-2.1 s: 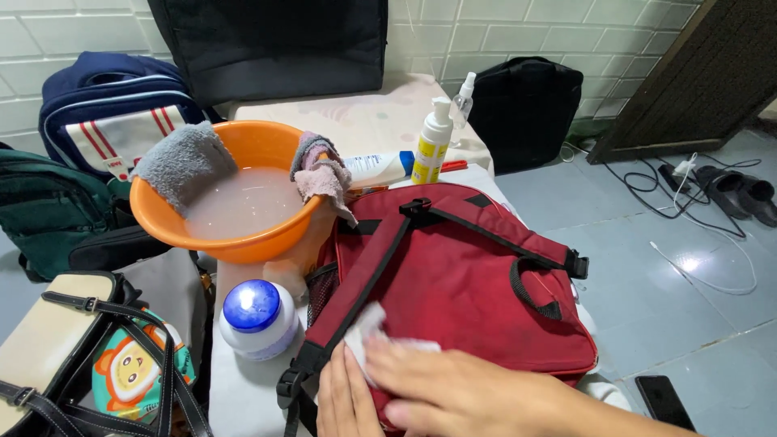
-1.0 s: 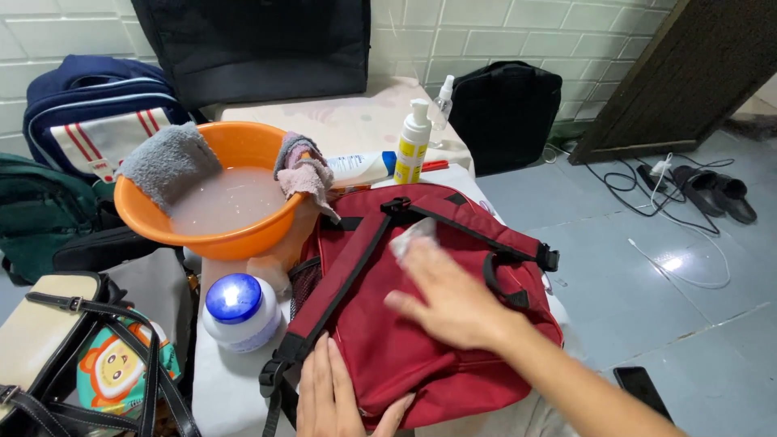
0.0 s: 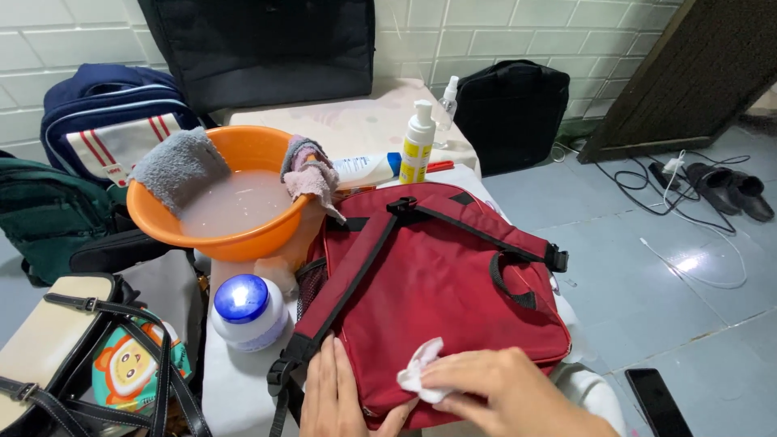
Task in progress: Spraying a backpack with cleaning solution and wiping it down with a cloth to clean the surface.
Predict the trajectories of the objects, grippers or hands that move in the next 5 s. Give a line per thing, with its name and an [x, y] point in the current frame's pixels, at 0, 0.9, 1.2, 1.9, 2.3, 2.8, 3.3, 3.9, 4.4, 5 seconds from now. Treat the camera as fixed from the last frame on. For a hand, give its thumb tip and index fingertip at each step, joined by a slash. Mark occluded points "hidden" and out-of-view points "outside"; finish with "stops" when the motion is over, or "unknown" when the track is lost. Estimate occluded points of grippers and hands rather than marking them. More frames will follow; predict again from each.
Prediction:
white wiping cloth: [422, 370] [308, 331] [343, 260] [456, 248] [445, 185] [340, 228] [343, 199] [340, 287] [357, 346] [396, 325]
red backpack with yellow front: [431, 303] [431, 303] [431, 303] [416, 316] [415, 301] [420, 289] stops
left hand: [412, 397]/[338, 346] [406, 396]/[346, 352] [415, 399]/[340, 346] [351, 378]/[301, 342] [360, 349]/[359, 326] [401, 358]/[398, 352] [408, 366]/[408, 363] [403, 377]/[404, 368] [399, 372]/[408, 369] [375, 360]/[375, 347]
right hand: [440, 415]/[421, 383] [345, 356]/[310, 341] [362, 302]/[330, 279] [476, 239]/[460, 222] [463, 179]/[450, 163] [337, 265]/[323, 246] [335, 244]/[332, 215] [373, 332]/[319, 300] [398, 368]/[355, 346] [443, 361]/[388, 330]

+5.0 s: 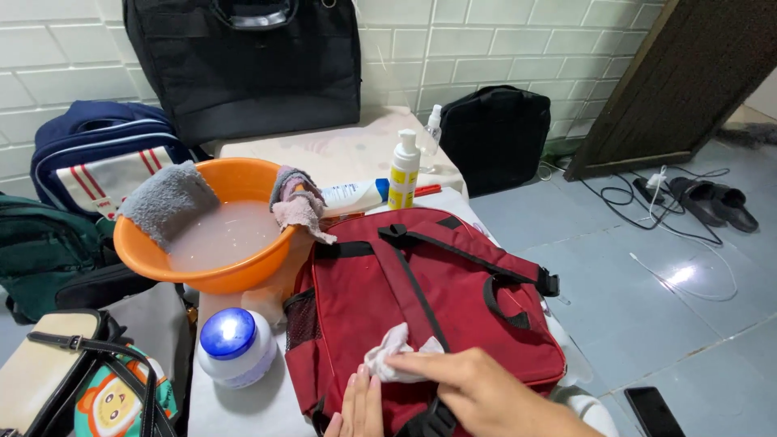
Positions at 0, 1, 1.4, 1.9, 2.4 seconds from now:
white wiping cloth: [396, 356] [428, 402] [574, 289] [436, 273] [442, 285]
left hand: [374, 390]/[374, 375] [375, 377]/[371, 354] [444, 371]/[442, 368] [450, 375]/[451, 365] [454, 378]/[452, 367]
right hand: [446, 392]/[388, 361] [466, 387]/[417, 386] [599, 336]/[584, 301] [439, 320]/[436, 284] [433, 332]/[426, 302]

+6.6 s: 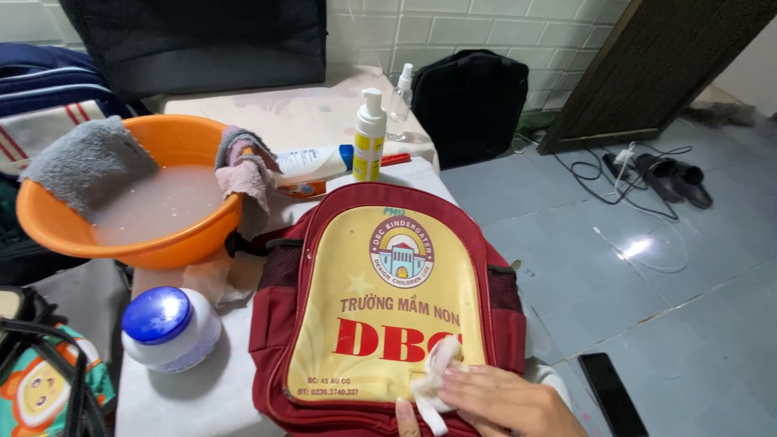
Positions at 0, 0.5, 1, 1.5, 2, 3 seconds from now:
white wiping cloth: [436, 379] [467, 268] [436, 264] [368, 349] [306, 350] [303, 284]
right hand: [465, 414]/[444, 389] [493, 255]/[470, 244] [449, 300]/[429, 271] [394, 395]/[371, 353] [316, 411]/[296, 360] [272, 337]/[295, 275]

